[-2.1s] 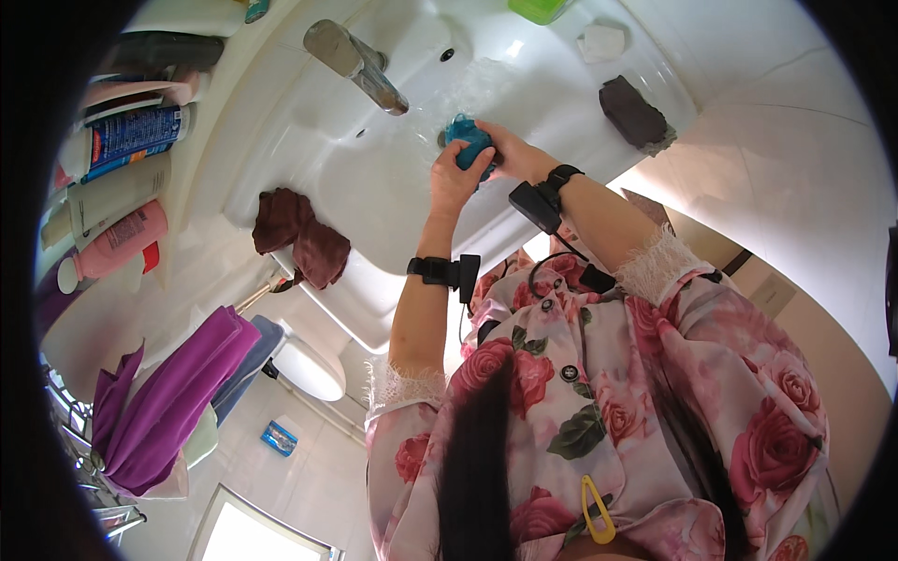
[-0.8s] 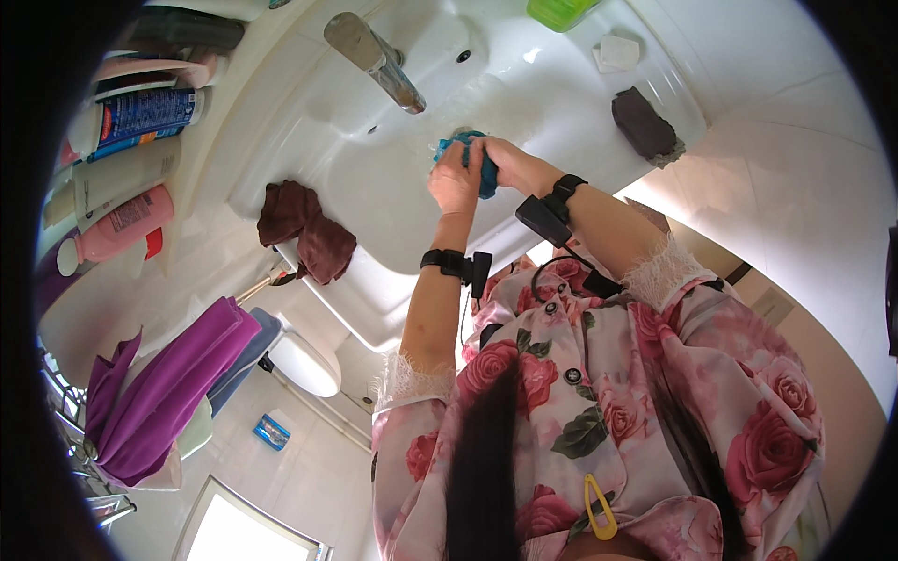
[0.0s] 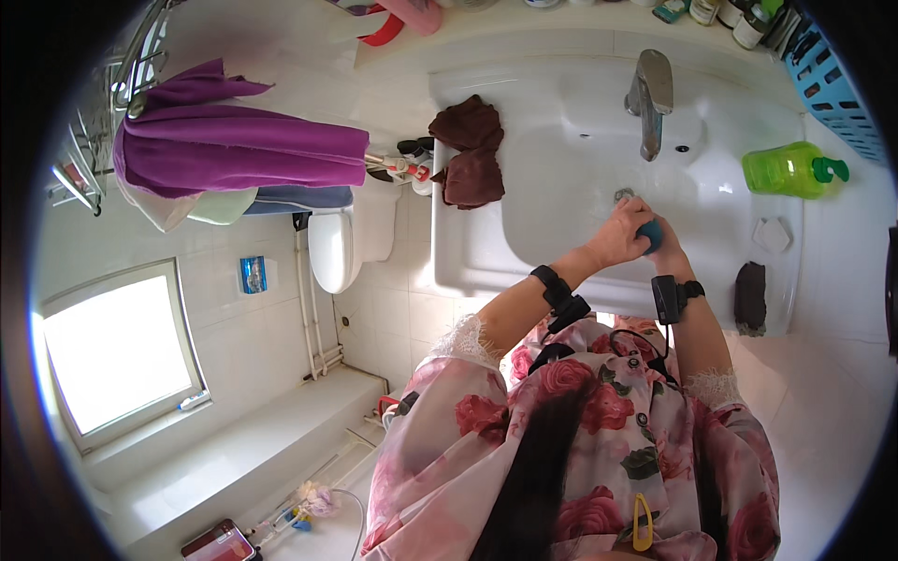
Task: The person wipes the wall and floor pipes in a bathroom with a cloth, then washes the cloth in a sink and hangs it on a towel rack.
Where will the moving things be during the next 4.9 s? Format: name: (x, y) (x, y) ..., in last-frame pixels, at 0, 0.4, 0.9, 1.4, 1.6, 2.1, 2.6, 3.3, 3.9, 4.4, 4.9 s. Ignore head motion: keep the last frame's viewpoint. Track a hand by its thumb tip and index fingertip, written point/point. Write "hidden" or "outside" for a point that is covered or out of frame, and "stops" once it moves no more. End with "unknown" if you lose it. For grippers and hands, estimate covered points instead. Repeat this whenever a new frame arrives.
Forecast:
teal cloth: (650, 236) (616, 212) (613, 219) (617, 210) (609, 216) (612, 234) (579, 236) (475, 244) stops
left hand: (643, 241)/(648, 226) (622, 189)/(612, 183) (633, 208)/(625, 195) (627, 198)/(616, 193) (614, 200)/(600, 198) (625, 198)/(637, 176) (598, 209)/(594, 193) (720, 122)/(728, 132) (755, 139)/(760, 138) (620, 154)/(623, 152) (644, 149)/(662, 148)
right hand: (648, 204)/(634, 205) (632, 185)/(616, 187) (601, 231)/(593, 214) (588, 236)/(597, 216) (586, 244)/(595, 226) (598, 241)/(585, 237) (560, 260)/(563, 242) (797, 162)/(807, 136) (795, 167)/(805, 132) (648, 102)/(636, 98) (665, 154)/(649, 150)

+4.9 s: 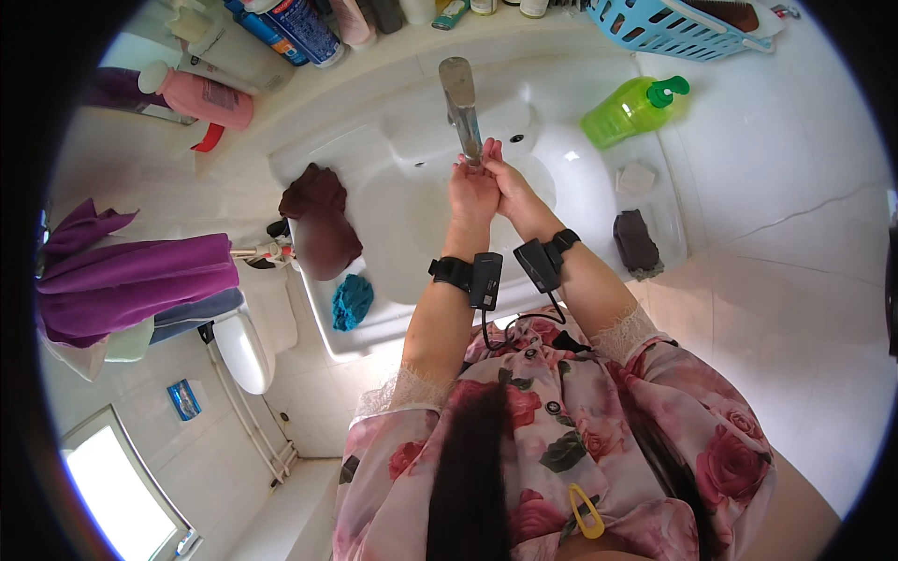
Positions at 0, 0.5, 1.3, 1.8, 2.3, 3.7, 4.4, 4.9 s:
white towel: hidden hidden hidden hidden hidden hidden (83, 382) (64, 358)
chrome faucet handle: (456, 81) (456, 81) (456, 81) (456, 81) (456, 81) (446, 91) (386, 111) (386, 111)
left hand: (463, 155)/(480, 146) (467, 171)/(473, 169) (440, 164)/(452, 155) (466, 154)/(477, 151) (461, 147)/(482, 148) (458, 166)/(473, 174) (249, 307)/(253, 291) (90, 353)/(83, 350)
right hand: (484, 151)/(468, 154) (467, 166)/(455, 173) (450, 161)/(442, 165) (473, 147)/(464, 161) (467, 146)/(465, 156) (464, 128)/(455, 88) (251, 256)/(228, 243) (91, 402)/(83, 402)

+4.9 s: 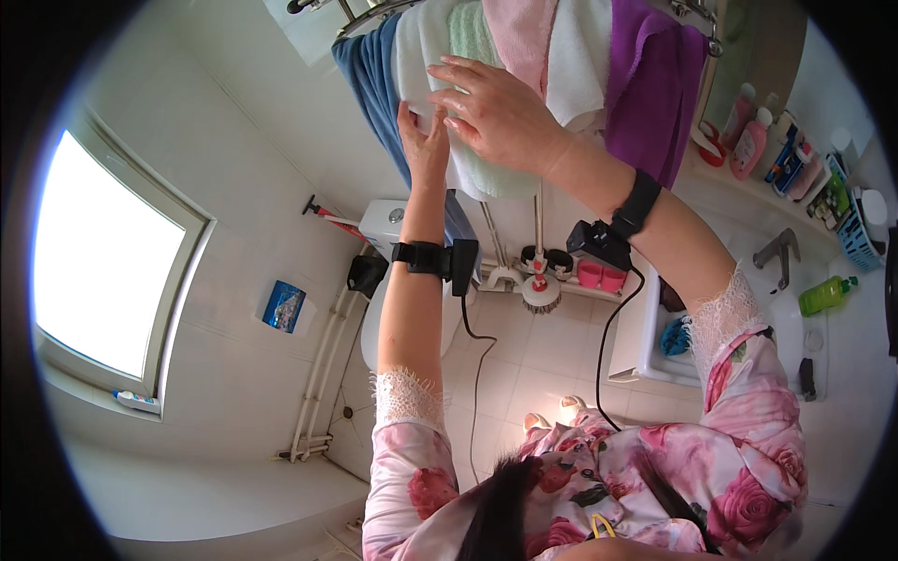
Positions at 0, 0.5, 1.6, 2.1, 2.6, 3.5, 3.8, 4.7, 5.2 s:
blue towel with white trim: (376, 98) (376, 98) (388, 154) (421, 201) (427, 176) (430, 253) (466, 198) (415, 197) (389, 275)
white towel: (424, 63) (476, 69) (567, 76) stops
left hand: (435, 112)/(407, 103) (582, 72)/(558, 44) (303, 83)/(319, 88) (368, 120)/(354, 126) (477, 209)/(427, 202) (395, 368)/(384, 353) (363, 363)/(357, 359) (278, 202)/(277, 177) (293, 409)/(291, 408)
right hand: (452, 118)/(436, 99) (525, 41)/(511, 13) (463, 54)/(475, 50) (408, 61)/(395, 96) (383, 50)/(374, 59) (468, 53)/(467, 52) (478, 106)/(477, 71) (374, 89)/(355, 62) (309, 140)/(304, 167)

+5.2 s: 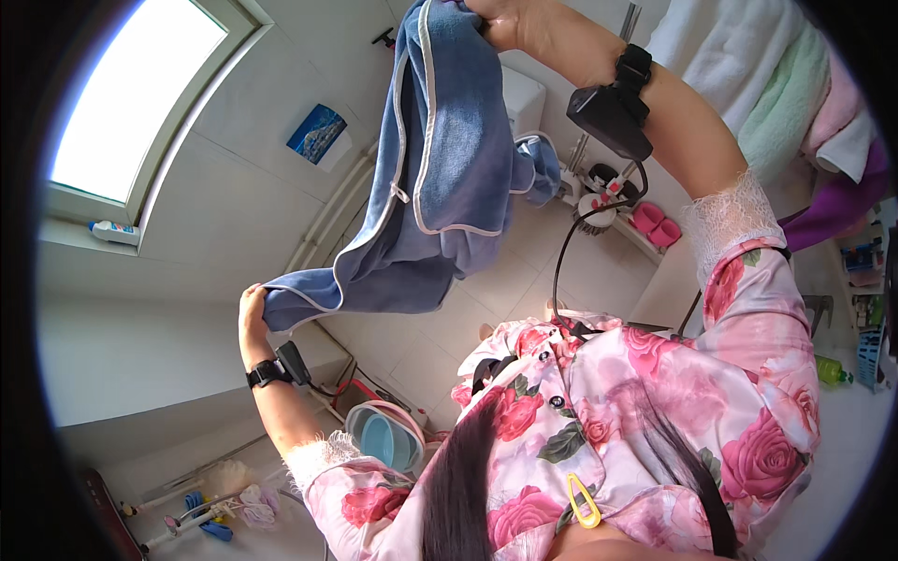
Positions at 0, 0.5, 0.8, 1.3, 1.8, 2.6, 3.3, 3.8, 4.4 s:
blue towel with white trim: (438, 168) (417, 159) (437, 150) (408, 170) (403, 121) (511, 165) (611, 105) outside (623, 5)
left hand: (269, 282)/(268, 280) (384, 217)/(400, 183) (422, 202)/(422, 190) (322, 123)/(334, 117) (278, 37)/(284, 21) (219, 249)/(209, 242) (563, 57)/(524, 28) outside outside
right hand: outside/(407, 20) (397, 33)/(378, 48) (417, 46)/(401, 59) (466, 189)/(467, 187) (478, 235)/(465, 225) (709, 133)/(709, 111) (601, 43)/(590, 19) outside outside

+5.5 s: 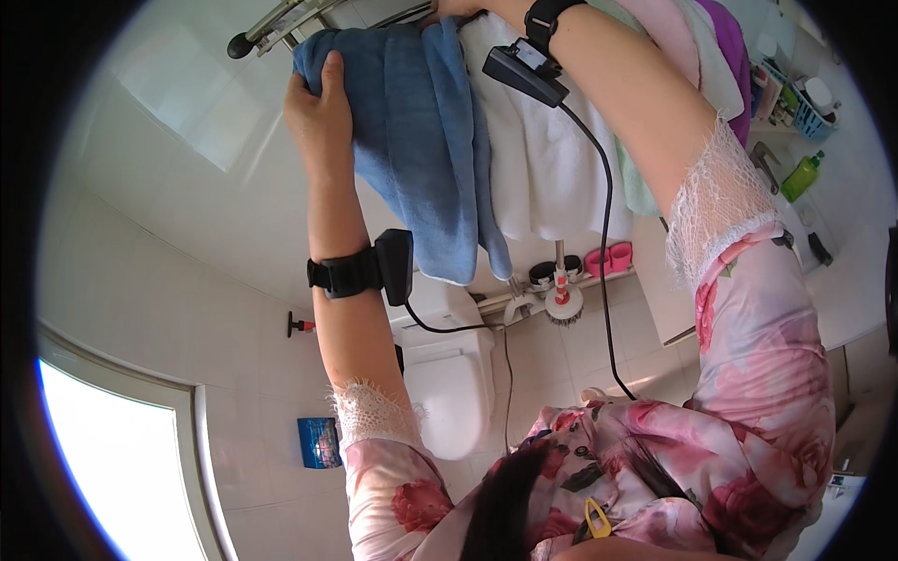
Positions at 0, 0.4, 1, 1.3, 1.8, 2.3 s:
blue towel with white trim: (414, 147) (420, 157) (442, 150) (439, 166) (447, 150) (507, 124)
left hand: (341, 62)/(330, 82) (340, 48)/(304, 58) (368, 61)/(332, 54) (413, 61)/(391, 41) (439, 40)/(416, 20) (616, 127)/(610, 91)
right hand: (399, 29)/(413, 23) (384, 40)/(407, 36) (396, 38)/(412, 25) (395, 47)/(417, 48) (463, 91)/(463, 65) (604, 250)/(603, 233)

